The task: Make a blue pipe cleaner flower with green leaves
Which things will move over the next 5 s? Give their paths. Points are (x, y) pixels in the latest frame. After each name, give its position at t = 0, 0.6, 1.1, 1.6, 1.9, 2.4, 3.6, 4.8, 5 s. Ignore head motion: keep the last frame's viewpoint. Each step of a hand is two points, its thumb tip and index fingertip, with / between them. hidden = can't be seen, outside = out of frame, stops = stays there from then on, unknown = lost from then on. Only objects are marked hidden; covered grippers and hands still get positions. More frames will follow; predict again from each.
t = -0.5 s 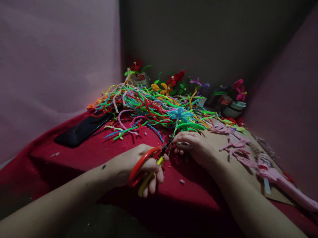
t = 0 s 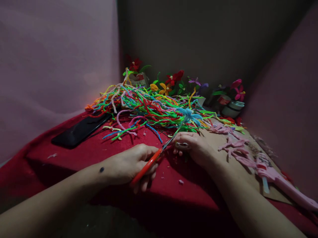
red and yellow handled scissors: (154, 159) (146, 159) (128, 138) (121, 136) stops
small tape roll with white core: (182, 145) (186, 141) (187, 140) (186, 141) (185, 143) (185, 142) (193, 138) (190, 141) (189, 143)
left hand: (163, 171)/(158, 171) (153, 175)/(152, 181) (132, 144)/(136, 144) (165, 139)/(171, 141) (169, 140)/(174, 143) (168, 135)/(165, 137) (173, 132)/(173, 130) (180, 137)/(183, 137) (179, 139)/(181, 141)
right hand: (177, 142)/(172, 145) (183, 133)/(173, 134) (184, 132)/(173, 132) (183, 134)/(172, 133) (182, 137)/(177, 144) (181, 135)/(171, 133) (191, 132)/(184, 132) (189, 132)/(179, 125) (188, 133)/(178, 127)

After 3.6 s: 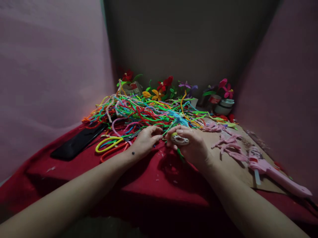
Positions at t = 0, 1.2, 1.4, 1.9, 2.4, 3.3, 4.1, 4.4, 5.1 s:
small tape roll with white core: (180, 139) (178, 142) (178, 144) (176, 148) (176, 151) (177, 149) (173, 150) (173, 151) (171, 152)
left hand: (164, 135)/(165, 133) (169, 139)/(173, 139) (168, 141)/(171, 142) (166, 143)/(165, 145) (168, 146)/(172, 150) (173, 144)/(175, 152) (167, 148)/(171, 154) (167, 144)/(170, 153) (167, 149)/(171, 152)
right hand: (178, 133)/(172, 133) (177, 134)/(167, 128) (176, 134)/(167, 129) (172, 136)/(164, 139) (171, 137)/(167, 145) (172, 137)/(170, 148) (172, 140)/(169, 149) (171, 140)/(168, 151) (171, 141)/(167, 154)

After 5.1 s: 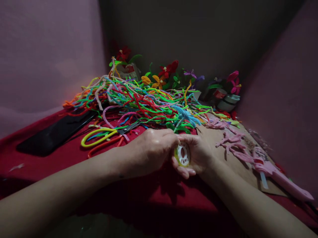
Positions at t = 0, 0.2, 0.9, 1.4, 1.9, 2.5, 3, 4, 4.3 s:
blue pipe cleaner flower: (184, 115) (184, 115) (184, 115) (184, 115) (183, 116) (187, 98) (207, 86) (191, 88) (200, 84)
small tape roll with white core: (182, 154) (183, 154) (184, 154) (181, 152) (225, 152) (242, 171) (260, 165) stops
left hand: (174, 148)/(178, 152) (173, 143)/(182, 148) (176, 143)/(173, 148) (169, 146)/(164, 150) (170, 132)/(163, 136) (181, 134)/(174, 139) (196, 124)/(187, 138) (181, 123)/(187, 118) (179, 119)/(187, 112)
right hand: (178, 139)/(174, 155) (179, 138)/(173, 155) (178, 138)/(168, 142) (179, 138)/(173, 127) (224, 153)/(220, 139) (222, 157)/(215, 151) (196, 114)/(191, 127) (181, 120)/(176, 131) (182, 119)/(177, 131)

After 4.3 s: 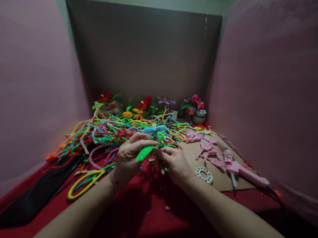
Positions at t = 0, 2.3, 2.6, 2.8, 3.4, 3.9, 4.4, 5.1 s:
blue pipe cleaner flower: (155, 132) hidden (197, 120) stops
loose green pipe cleaner leaves: (165, 165) (165, 165) (165, 165) (162, 160) (182, 148) (166, 166) stops
tangled pile of colorful pipe cleaners: (114, 132) (114, 132) (114, 132) (114, 132) (114, 132) (125, 131) (126, 137) (124, 132)
left hand: (153, 151)/(157, 145) (160, 160)/(159, 164) (151, 147)/(151, 144) (147, 145)/(146, 142) (164, 162)/(168, 161) (140, 144)/(144, 145) (111, 126)/(114, 126) (119, 148)/(126, 149)

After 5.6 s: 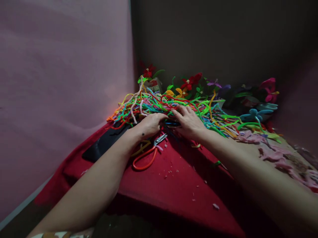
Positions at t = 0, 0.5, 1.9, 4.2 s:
tangled pile of colorful pipe cleaners: (165, 108) (162, 107) (163, 107) (163, 93)
left hand: (162, 124)/(170, 121) (168, 133)/(167, 134) (156, 113)/(162, 111) (175, 118)/(174, 117)
right hand: (177, 125)/(173, 110) (182, 111)/(179, 103) (176, 123)/(176, 105) (192, 91)/(189, 88)

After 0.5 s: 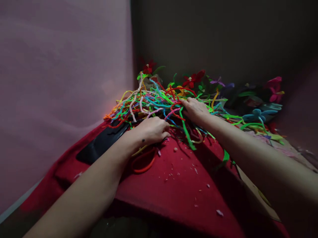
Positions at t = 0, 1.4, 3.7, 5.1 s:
tangled pile of colorful pipe cleaners: (162, 106) (164, 106) (165, 91) (163, 90)
left hand: (169, 133)/(167, 134) (156, 111)/(163, 109) (176, 117)/(175, 116) (193, 110)/(201, 111)
right hand: (184, 110)/(180, 102) (177, 122)/(177, 104) (194, 89)/(192, 85) (194, 85)/(192, 82)

